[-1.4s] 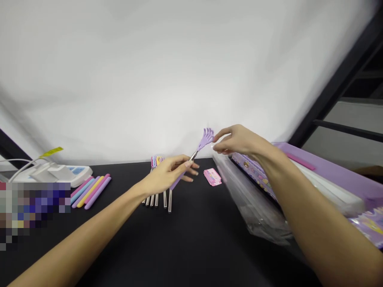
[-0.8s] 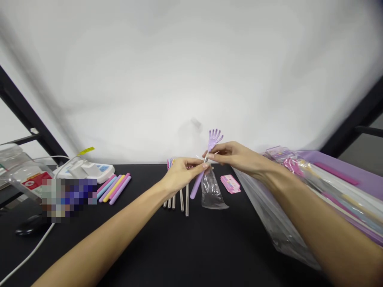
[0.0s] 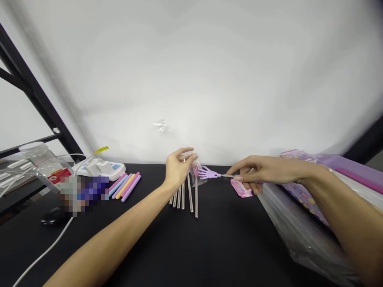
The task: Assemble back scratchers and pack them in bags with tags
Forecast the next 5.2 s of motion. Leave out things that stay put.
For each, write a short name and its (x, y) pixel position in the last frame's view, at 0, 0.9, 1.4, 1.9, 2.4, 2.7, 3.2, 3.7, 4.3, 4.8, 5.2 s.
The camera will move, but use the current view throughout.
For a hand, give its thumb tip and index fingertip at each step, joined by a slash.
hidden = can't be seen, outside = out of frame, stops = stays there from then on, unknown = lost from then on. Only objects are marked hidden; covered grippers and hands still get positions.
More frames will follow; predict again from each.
purple back scratcher with handle: (227, 176) (229, 170) (226, 167) (222, 174) (228, 165) (226, 172) (220, 167) (208, 163) (195, 155) (192, 151) (199, 154)
clear plastic bag: (183, 154) (191, 163) (177, 164) (177, 161) (176, 162) (177, 163) (178, 164) (184, 155) (185, 148) (190, 150) (198, 156)
left hand: (198, 154)/(195, 149) (194, 153)/(194, 146) (196, 152)/(196, 145) (196, 151)/(196, 149) (193, 150)/(195, 148) (196, 152)/(196, 149) (197, 156)/(198, 152) (200, 152)/(196, 148) (210, 156)/(208, 152) (213, 162)/(209, 161) (216, 164)/(214, 170)
right hand: (236, 180)/(226, 180) (234, 174)/(231, 172) (226, 172)/(229, 176) (226, 177)/(234, 187) (236, 172)/(240, 178) (229, 175)/(235, 180) (224, 168)/(226, 171) (225, 182)/(228, 169) (223, 177)/(229, 171) (233, 188)/(218, 170) (222, 173)/(225, 171)

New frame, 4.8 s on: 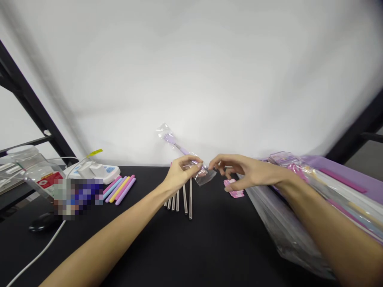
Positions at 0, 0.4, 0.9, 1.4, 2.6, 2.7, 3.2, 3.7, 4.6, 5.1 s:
purple back scratcher with handle: (186, 154) (193, 157) (205, 160) (208, 188) (220, 239) stops
clear plastic bag: (184, 153) (192, 159) (204, 161) (207, 191) (220, 237) stops
pink paper tag: hidden hidden hidden hidden hidden hidden (235, 187) (221, 164) (226, 171) (219, 176)
left hand: (206, 164)/(202, 163) (208, 166)/(207, 172) (205, 165)/(198, 148) (191, 150)/(189, 147) (219, 196)/(213, 166) (218, 196)/(214, 166) (218, 197)/(214, 168) (219, 198)/(214, 163) (215, 196)/(211, 162) (218, 198)/(209, 162)
right hand: (224, 189)/(211, 172) (214, 175)/(218, 173) (216, 192)/(210, 183) (228, 221)/(223, 208) (245, 199)/(232, 181) (245, 199)/(233, 182) (240, 195)/(239, 181) (220, 166)/(221, 167) (228, 174)/(234, 175) (222, 180)/(223, 177)

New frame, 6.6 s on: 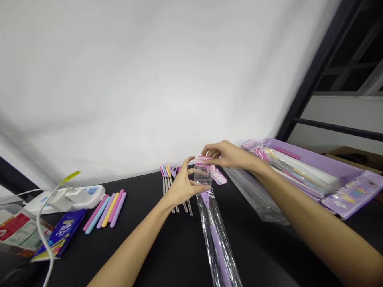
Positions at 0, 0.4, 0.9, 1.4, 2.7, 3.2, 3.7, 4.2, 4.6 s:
purple back scratcher with handle: (214, 232) (208, 232) (202, 231) (205, 228) (214, 172) (290, 161) (281, 167) hidden hidden
clear plastic bag: (214, 229) (208, 230) (202, 230) (206, 228) (214, 173) (290, 161) (281, 167) hidden hidden
pink paper tag: (203, 162) (202, 166) (198, 173) (199, 174) (179, 147) (260, 128) hidden hidden hidden
left hand: (212, 188)/(197, 158) (212, 187)/(206, 178) (204, 188)/(202, 181) (206, 186)/(204, 177) (192, 151)/(184, 147) (266, 163)/(263, 155) (260, 162)/(261, 159) (223, 190)/(216, 170) (230, 191)/(218, 168)
right hand: (204, 164)/(203, 160) (202, 167)/(198, 160) (198, 171)/(202, 170) (199, 169)/(199, 167) (214, 174)/(215, 169) (294, 161)/(288, 153) (289, 165)/(284, 158) (244, 160)/(239, 160) (225, 171)/(215, 165)

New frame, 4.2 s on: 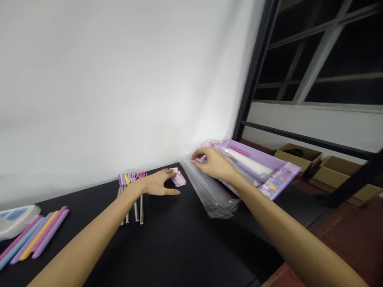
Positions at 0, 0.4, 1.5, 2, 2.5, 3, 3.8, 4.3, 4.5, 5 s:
left hand: (178, 195)/(177, 174) (185, 194)/(178, 173) (182, 187)/(182, 180) (182, 190)/(175, 180) (176, 186)/(174, 183) (177, 187)/(175, 184) (185, 180)/(184, 183) (187, 181)/(186, 184) (186, 181)/(186, 184) (158, 177)/(158, 181)
right hand: (195, 162)/(192, 163) (184, 174)/(176, 169) (187, 167)/(179, 163) (186, 173)/(181, 172) (183, 179)/(180, 175) (180, 178)/(179, 177) (199, 174)/(201, 174) (200, 175)/(201, 174) (202, 173)/(201, 173) (189, 173)/(192, 172)

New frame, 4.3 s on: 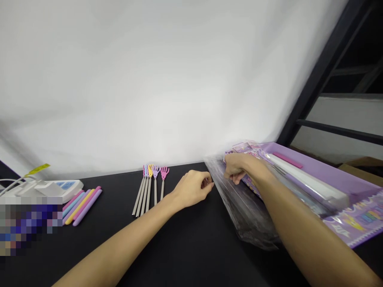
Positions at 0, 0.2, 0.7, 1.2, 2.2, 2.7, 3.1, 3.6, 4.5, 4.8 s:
metal rod with purple claw: (156, 188) (156, 188) (156, 188) (156, 188) (156, 188) (156, 188) (148, 198) (154, 196) (148, 175) (159, 155)
purple handle sleeve: (87, 206) (87, 206) (87, 206) (87, 206) (97, 209) (96, 209) (96, 209) (96, 209) (111, 209) (113, 202)
left hand: (213, 185)/(212, 188) (213, 185)/(211, 188) (181, 174)/(181, 178) (111, 179)/(113, 182) (117, 205)/(111, 203) (115, 195)/(116, 196) (117, 199)/(111, 209) (119, 198)/(110, 209) (138, 200)/(129, 201) (145, 192)/(141, 194)
right hand: (229, 179)/(231, 179) (232, 177)/(231, 178) (216, 175)/(220, 175) (163, 187)/(165, 186) (166, 187)/(165, 183) (164, 185)/(165, 184) (158, 189)/(163, 190) (156, 187)/(160, 190) (153, 174)/(155, 174) (161, 154)/(167, 155)

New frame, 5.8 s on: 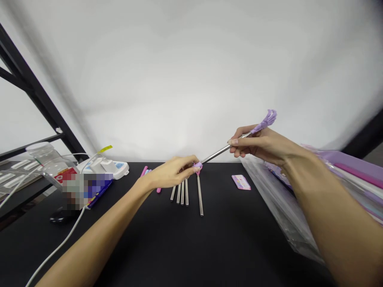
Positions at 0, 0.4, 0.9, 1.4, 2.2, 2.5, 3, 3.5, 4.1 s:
metal rod with purple claw: (235, 143) (236, 142) (235, 148) (218, 147) (225, 166) (229, 166) (231, 172) (228, 166) (222, 164)
purple handle sleeve: (193, 169) (193, 165) (196, 171) (183, 163) (195, 170) (199, 171) (210, 183) (205, 174) (203, 171)
left hand: (200, 167)/(198, 173) (199, 161)/(194, 171) (204, 164)/(201, 176) (194, 161)/(190, 166) (200, 170)/(198, 173) (207, 171)/(201, 179) (220, 179)/(208, 191) (208, 174)/(203, 171) (210, 167)/(205, 176)
right hand: (230, 144)/(232, 145) (230, 145)/(232, 146) (227, 154)/(227, 153) (232, 127)/(227, 129) (236, 171)/(244, 178) (241, 173)/(259, 179) (235, 177)/(245, 184) (226, 174)/(242, 177) (220, 161)/(230, 168)

